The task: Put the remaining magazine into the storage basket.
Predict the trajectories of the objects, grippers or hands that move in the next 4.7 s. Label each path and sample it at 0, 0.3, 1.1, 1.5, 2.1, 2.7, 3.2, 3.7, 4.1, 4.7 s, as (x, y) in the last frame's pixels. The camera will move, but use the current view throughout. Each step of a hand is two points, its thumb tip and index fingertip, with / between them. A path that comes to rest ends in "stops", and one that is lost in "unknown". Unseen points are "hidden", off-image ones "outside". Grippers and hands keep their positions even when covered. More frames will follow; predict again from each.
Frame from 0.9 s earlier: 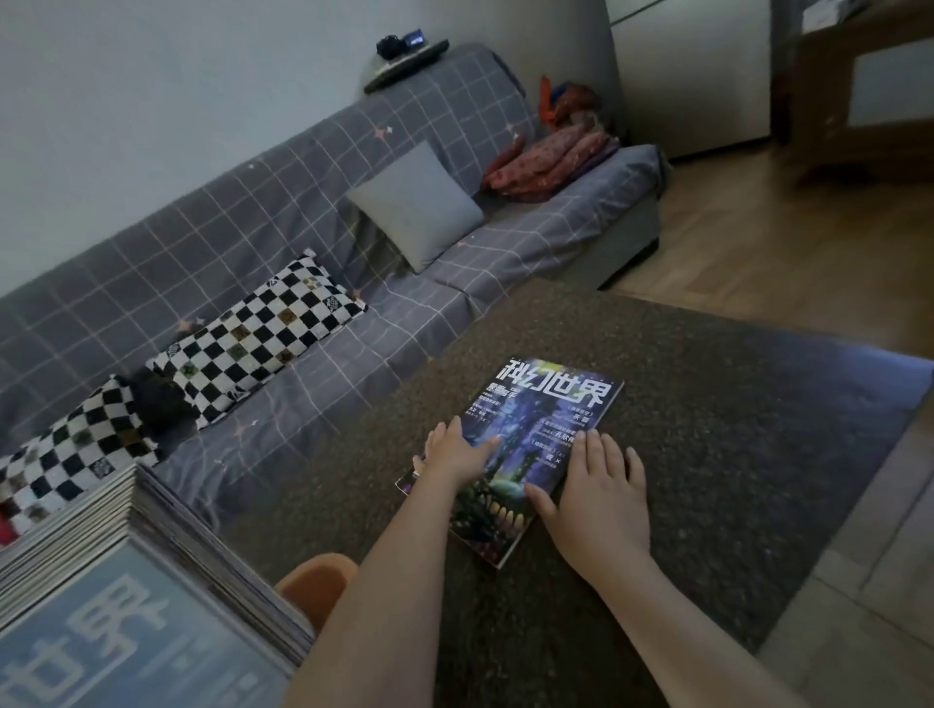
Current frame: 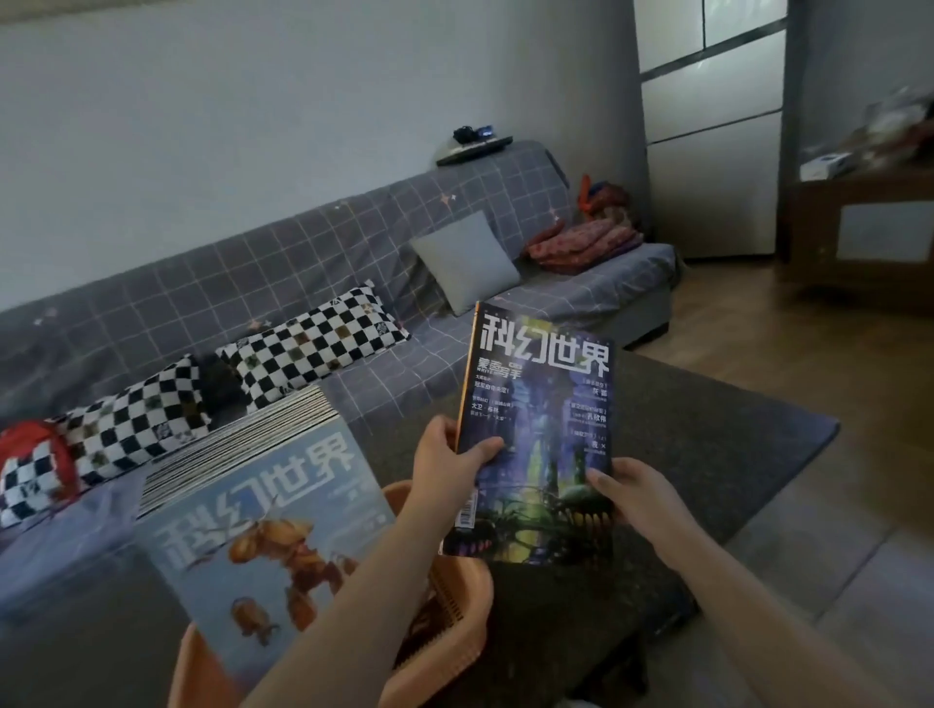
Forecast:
purple-covered sci-fi magazine: (536, 435) (436, 475) (313, 562) (329, 577) (312, 583) (314, 584) (318, 579) (313, 577) (325, 558) (449, 423)
orange plastic basket with magazines: (336, 628) (336, 628) (336, 628) (336, 628) (336, 628) (336, 628) (336, 628) (368, 635) (380, 617) (479, 479)
left hand: (498, 437)/(470, 436) (373, 485)/(346, 493) (242, 630)/(202, 645) (270, 646)/(219, 666) (239, 578)/(216, 544) (249, 573)/(225, 538) (234, 663)/(141, 646) outside outside/(252, 702) (400, 523)/(402, 512)
right hand: (587, 469)/(591, 467) (504, 486)/(506, 486) (379, 548)/(383, 506) (392, 564)/(399, 511) (326, 558)/(346, 507) (306, 553)/(330, 508) (392, 560)/(411, 477) (449, 612)/(456, 577) (460, 582)/(469, 546) (537, 443)/(563, 428)

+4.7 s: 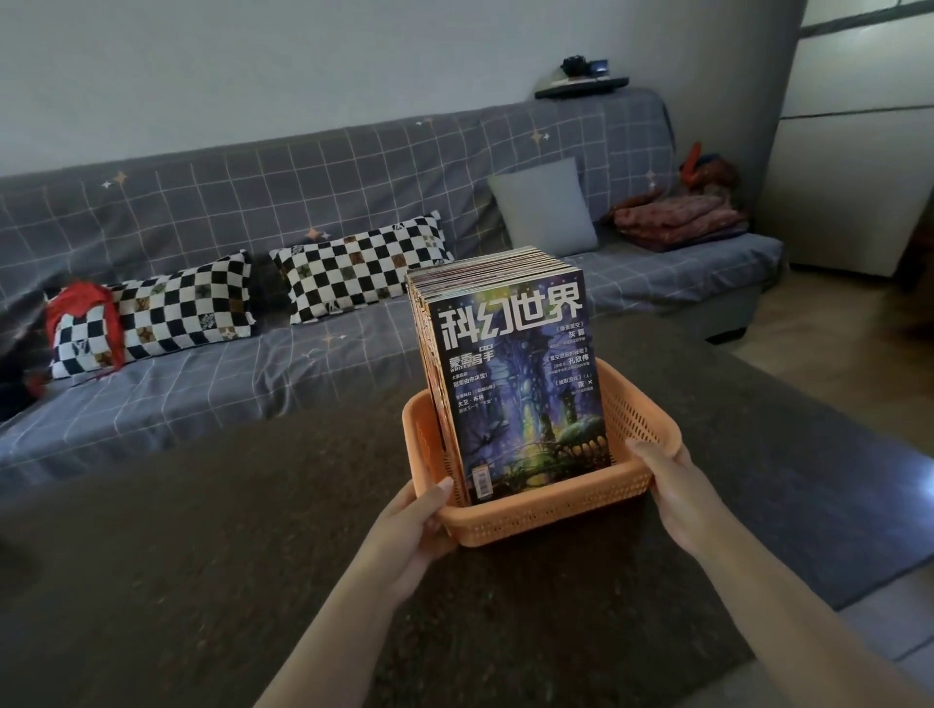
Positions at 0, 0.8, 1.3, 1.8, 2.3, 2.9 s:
purple-covered sci-fi magazine: (522, 388) (618, 294) (626, 284) stops
orange plastic basket with magazines: (537, 455) (628, 345) (634, 332) stops
left hand: (451, 487)/(453, 474) (585, 353)/(581, 351) (597, 336)/(593, 333) (598, 337)/(584, 334) (599, 333)/(586, 336) (599, 326)/(580, 338)
right hand: (620, 436)/(647, 424) (700, 319)/(705, 323) (707, 304)/(709, 311) (690, 315)/(703, 332) (669, 322)/(705, 338) (665, 315)/(704, 338)

